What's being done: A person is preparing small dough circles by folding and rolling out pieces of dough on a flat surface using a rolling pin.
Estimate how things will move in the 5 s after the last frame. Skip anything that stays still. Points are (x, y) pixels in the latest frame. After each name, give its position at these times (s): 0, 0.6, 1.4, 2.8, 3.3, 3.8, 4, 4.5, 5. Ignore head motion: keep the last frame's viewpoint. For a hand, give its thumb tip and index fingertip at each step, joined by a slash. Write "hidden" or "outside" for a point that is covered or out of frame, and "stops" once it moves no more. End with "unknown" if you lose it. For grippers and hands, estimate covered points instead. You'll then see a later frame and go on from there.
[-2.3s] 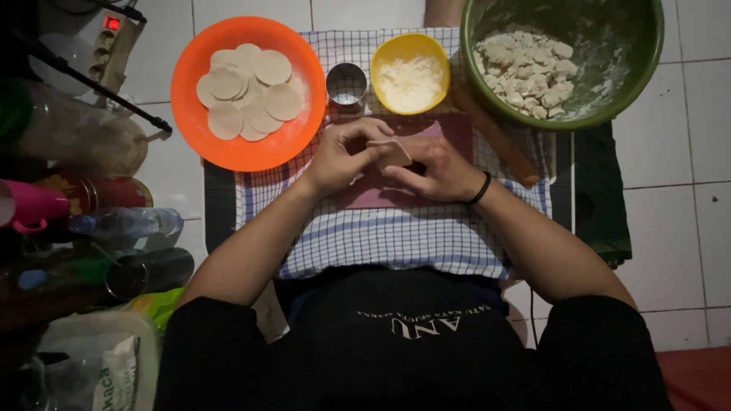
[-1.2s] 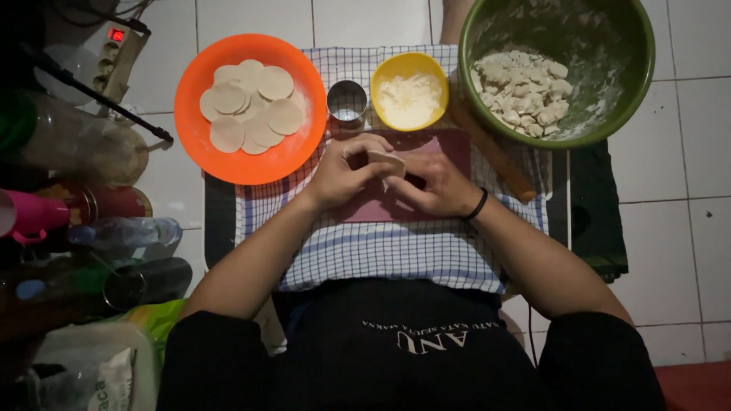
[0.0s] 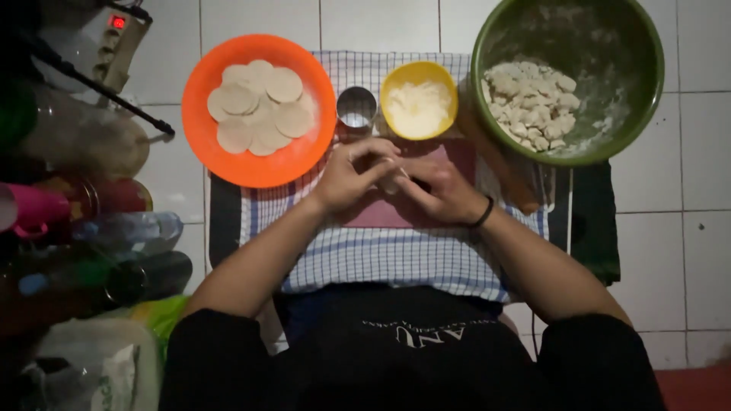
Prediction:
left hand: (400, 165)/(401, 161) (400, 172)/(397, 163) (400, 176)/(398, 169) (399, 184)/(398, 171) (396, 178)/(393, 174) (397, 184)/(391, 179) (391, 173)/(388, 170) (396, 181)/(393, 160) (396, 171)/(394, 164)
right hand: (392, 183)/(390, 176) (397, 180)/(395, 175) (392, 192)/(403, 197) (392, 188)/(398, 195) (393, 187)/(402, 193) (392, 193)/(406, 200) (395, 184)/(402, 191) (388, 195)/(398, 194) (409, 169)/(415, 183)

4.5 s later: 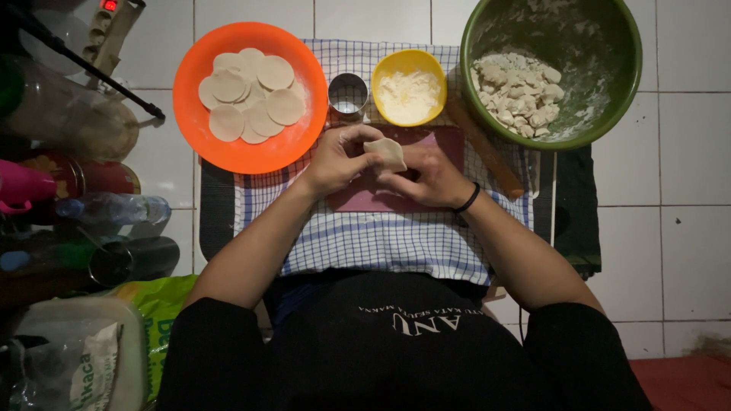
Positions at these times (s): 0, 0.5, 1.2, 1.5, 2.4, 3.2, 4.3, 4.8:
left hand: (387, 163)/(385, 141) (388, 152)/(386, 145) (389, 159)/(389, 148) (387, 155)/(384, 158) (389, 154)/(389, 149) (389, 154)/(390, 151) (387, 146)/(386, 151) (388, 148)/(386, 153)
right hand: (380, 176)/(389, 175) (402, 151)/(406, 165) (387, 165)/(405, 176) (386, 170)/(397, 177) (395, 160)/(388, 163) (397, 157)/(399, 169) (384, 175)/(395, 165) (391, 162)/(396, 164)

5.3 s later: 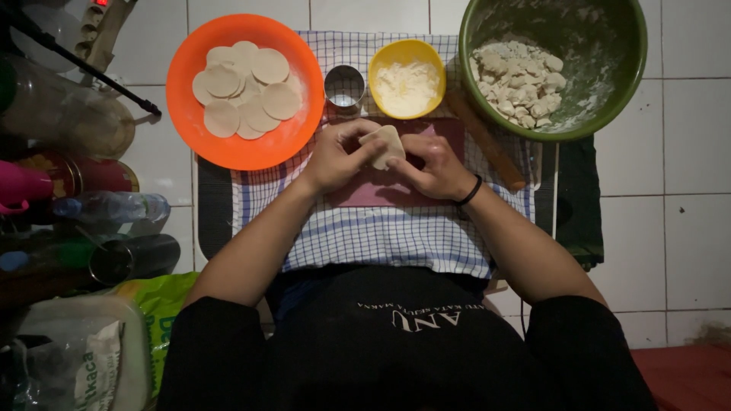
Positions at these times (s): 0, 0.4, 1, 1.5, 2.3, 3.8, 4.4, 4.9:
pale piece of dough: (384, 146) (391, 142) (388, 143) (388, 146) (388, 142) (388, 142) (384, 137) (390, 131)
left hand: (383, 146)/(385, 140) (393, 148)/(391, 141) (381, 143)/(380, 145) (381, 139)/(381, 143) (380, 139)/(383, 137) (384, 143)/(384, 137) (383, 133)/(382, 126) (392, 146)/(390, 126)
right hand: (389, 158)/(404, 168) (390, 154)/(407, 171) (389, 154)/(398, 168) (389, 154)/(401, 167) (386, 157)/(401, 167) (391, 143)/(392, 140) (389, 155)/(386, 117) (392, 140)/(392, 123)

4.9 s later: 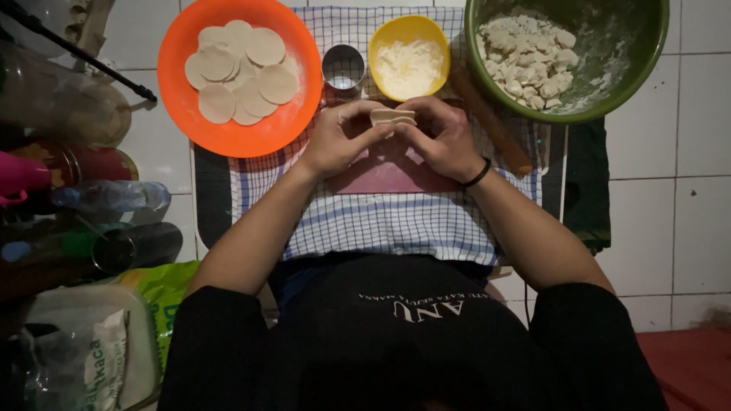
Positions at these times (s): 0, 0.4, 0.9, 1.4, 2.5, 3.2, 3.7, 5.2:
left hand: (395, 134)/(393, 112) (392, 127)/(393, 119) (383, 122)/(388, 126) (387, 131)/(388, 123) (387, 130)/(390, 131) (391, 127)/(392, 130) (388, 130)/(384, 122) (389, 134)/(390, 123)
right hand: (395, 127)/(395, 109) (394, 126)/(399, 116) (391, 135)/(393, 131) (386, 143)/(389, 127) (398, 123)/(399, 118) (394, 129)/(391, 107) (388, 148)/(387, 114) (397, 127)/(391, 112)

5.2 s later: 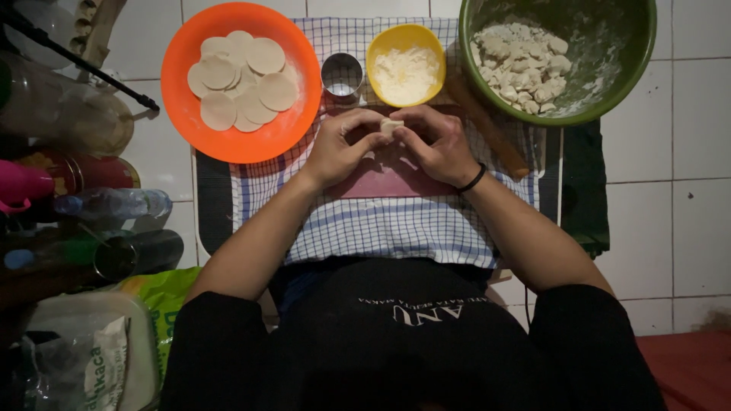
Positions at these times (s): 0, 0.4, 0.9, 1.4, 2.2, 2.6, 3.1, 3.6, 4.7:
pale piece of dough: (392, 127) (391, 135) (392, 140) (394, 139) (391, 145) (388, 144) (388, 134) (393, 138) (390, 148)
left hand: (389, 139)/(390, 128) (398, 150)/(395, 125) (392, 144)/(393, 132) (397, 159)/(400, 134) (399, 164)/(395, 154) (395, 157)/(391, 157) (393, 142)/(390, 144) (386, 142)/(381, 142) (386, 147)/(385, 146)
right hand: (396, 132)/(390, 118) (397, 125)/(397, 125) (395, 131)/(406, 158) (398, 135)/(411, 157) (394, 140)/(410, 161) (396, 140)/(401, 153) (398, 133)/(405, 155) (384, 145)/(393, 145) (380, 158)/(397, 164)

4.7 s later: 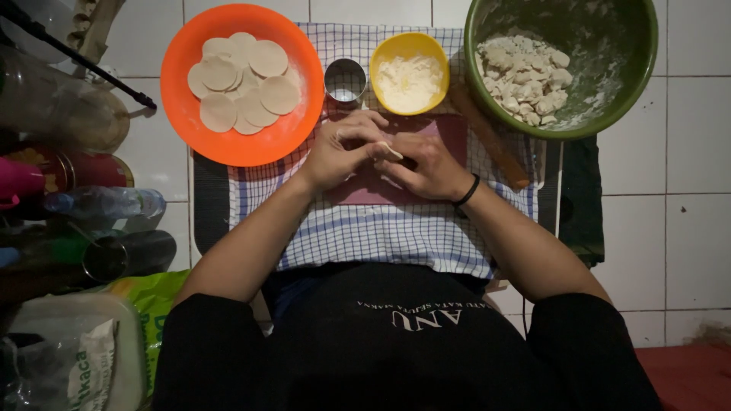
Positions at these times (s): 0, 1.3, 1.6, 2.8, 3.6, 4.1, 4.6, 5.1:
pale piece of dough: (391, 152) (394, 147) (394, 137) (393, 136) (392, 141) (383, 147) (388, 146) (384, 158)
left hand: (387, 151)/(386, 150) (387, 140)/(390, 138) (385, 140)/(384, 149) (385, 145)/(383, 135) (385, 135)/(384, 134) (382, 143)/(379, 141) (388, 141)/(390, 132) (387, 140)/(384, 146)
right hand: (380, 162)/(397, 168) (382, 153)/(393, 165) (389, 144)/(398, 161) (397, 140)/(393, 137) (386, 144)/(392, 159) (380, 155)/(391, 160) (388, 145)/(399, 162) (388, 144)/(401, 164)

